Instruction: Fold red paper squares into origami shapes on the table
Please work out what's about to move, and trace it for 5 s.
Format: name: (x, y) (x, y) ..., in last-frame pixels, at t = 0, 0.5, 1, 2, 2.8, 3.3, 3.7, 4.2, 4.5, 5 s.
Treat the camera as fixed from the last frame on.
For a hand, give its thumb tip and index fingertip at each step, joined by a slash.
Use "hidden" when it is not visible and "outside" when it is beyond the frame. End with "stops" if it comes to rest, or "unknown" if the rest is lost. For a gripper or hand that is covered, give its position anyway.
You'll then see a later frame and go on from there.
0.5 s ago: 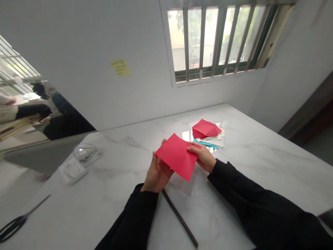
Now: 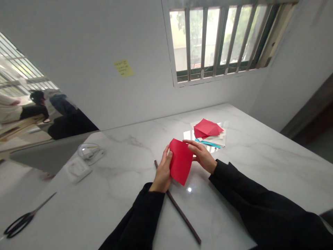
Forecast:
left hand: (171, 151)/(170, 144) (173, 152)/(170, 146) (178, 154)/(177, 149) (178, 153)/(180, 150) (170, 153)/(175, 151) (180, 155)/(181, 151) stops
right hand: (189, 145)/(183, 142) (184, 152)/(180, 146) (183, 158)/(179, 147) (184, 150)/(184, 153) (183, 152)/(180, 157) (183, 151)/(181, 156) (179, 161)/(178, 156) (185, 152)/(180, 157) (186, 149)/(188, 161) (180, 160)/(180, 160)

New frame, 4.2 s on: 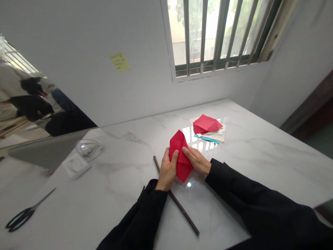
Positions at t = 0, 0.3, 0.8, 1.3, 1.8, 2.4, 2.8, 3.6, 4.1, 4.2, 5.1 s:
left hand: (178, 150)/(178, 149) (179, 151)/(181, 148) (178, 150)/(179, 148) (170, 149)/(178, 147) (179, 150)/(181, 148) (177, 152)/(178, 150) (180, 151)/(179, 148) (170, 149)/(171, 144) (170, 150)/(175, 140) (174, 151)/(174, 140) (179, 151)/(168, 141)
right hand: (183, 147)/(178, 153) (184, 145)/(186, 157) (178, 156)/(178, 156) (180, 151)/(179, 153) (183, 146)/(182, 155) (181, 150)/(180, 154) (181, 148)/(181, 155) (185, 141)/(182, 151) (183, 146)/(182, 152) stops

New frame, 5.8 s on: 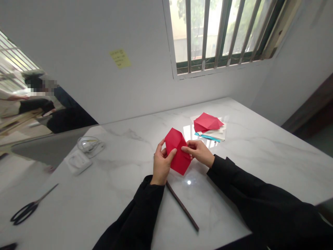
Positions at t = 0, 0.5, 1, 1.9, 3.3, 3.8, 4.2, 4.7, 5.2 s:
red paper square: (177, 151) (178, 151) (181, 152) (183, 148) (192, 136) stops
left hand: (176, 148)/(166, 139) (176, 147)/(166, 138) (180, 150)/(173, 139) (176, 148)/(173, 139) (185, 153)/(183, 155) (185, 153)/(184, 155) (184, 153)/(183, 154) (184, 153)/(183, 154) (180, 151)/(181, 152)
right hand: (181, 148)/(185, 151) (183, 143)/(183, 148) (187, 139)/(185, 145) (183, 146)/(181, 147) (194, 133)/(193, 134) (195, 132)/(194, 133) (195, 132)/(194, 133) (194, 133)/(194, 133) (192, 134)/(192, 135)

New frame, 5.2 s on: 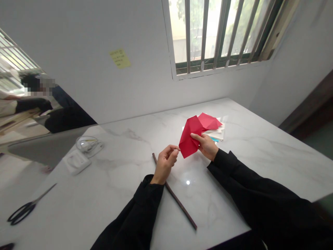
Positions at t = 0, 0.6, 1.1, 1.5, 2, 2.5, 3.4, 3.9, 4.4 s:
red paper square: (190, 137) (182, 149) (177, 149) (169, 147) (170, 147) (173, 148) (178, 149) stops
small metal pin: hidden hidden hidden (186, 154) (186, 153) (184, 144) (180, 152) stops
left hand: (179, 150)/(180, 152) (181, 151)/(176, 144) (178, 150)/(174, 143) (169, 147)/(167, 142) (170, 147)/(168, 142) (174, 148)/(172, 143) (180, 152)/(178, 148) stops
right hand: (191, 133)/(191, 135) (181, 148)/(180, 149) (181, 149)/(179, 147) (192, 148)/(191, 148) (186, 152)/(186, 153) (184, 145)/(185, 144) (180, 150)/(180, 152) stops

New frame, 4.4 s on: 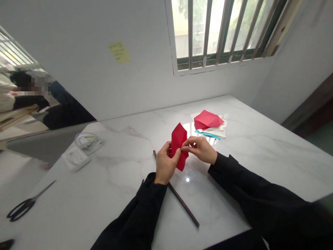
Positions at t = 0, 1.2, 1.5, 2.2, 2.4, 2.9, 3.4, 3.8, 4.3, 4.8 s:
red paper square: (180, 147) (181, 145) (181, 146) (182, 145) (182, 147) (182, 147) (182, 147) (182, 147) (178, 147) (168, 145)
small metal pin: (182, 149) hidden hidden hidden hidden hidden hidden hidden (178, 147) (168, 143)
left hand: (182, 148)/(180, 144) (184, 149)/(181, 144) (184, 149)/(181, 145) (184, 147)/(180, 142) (183, 147)/(180, 142) (183, 147)/(180, 144) (183, 148)/(180, 144) (182, 148)/(177, 143) (178, 146)/(174, 139) (167, 145)/(157, 134)
right hand: (181, 148)/(182, 149) (182, 148)/(183, 149) (182, 148)/(182, 149) (181, 148)/(180, 141) (181, 148)/(179, 142) (182, 149)/(179, 142) (181, 149)/(180, 143) (181, 149)/(180, 142) (186, 137)/(184, 137) (193, 131)/(191, 132)

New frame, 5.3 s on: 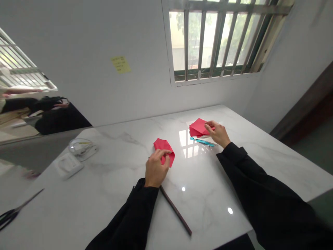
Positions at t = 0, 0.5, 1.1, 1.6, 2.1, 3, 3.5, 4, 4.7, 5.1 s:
red paper square: (164, 151) (164, 152) (165, 153) (171, 148) (172, 158) (177, 151) stops
small metal pin: (163, 151) (163, 150) (165, 151) (170, 148) (172, 156) (178, 149) stops
left hand: (167, 156)/(172, 154) (153, 155)/(155, 148) (160, 157)/(157, 147) (162, 151)/(158, 144) (163, 152)/(161, 146) (164, 151)/(163, 141) unknown
right hand: (206, 125)/(204, 126) (215, 128)/(214, 129) (215, 128)/(214, 128) (215, 128)/(215, 128) (215, 128)/(215, 129) (215, 128)/(215, 129) (214, 128)/(214, 128) (215, 126)/(214, 127) (211, 147)/(209, 147) (204, 149)/(205, 151)

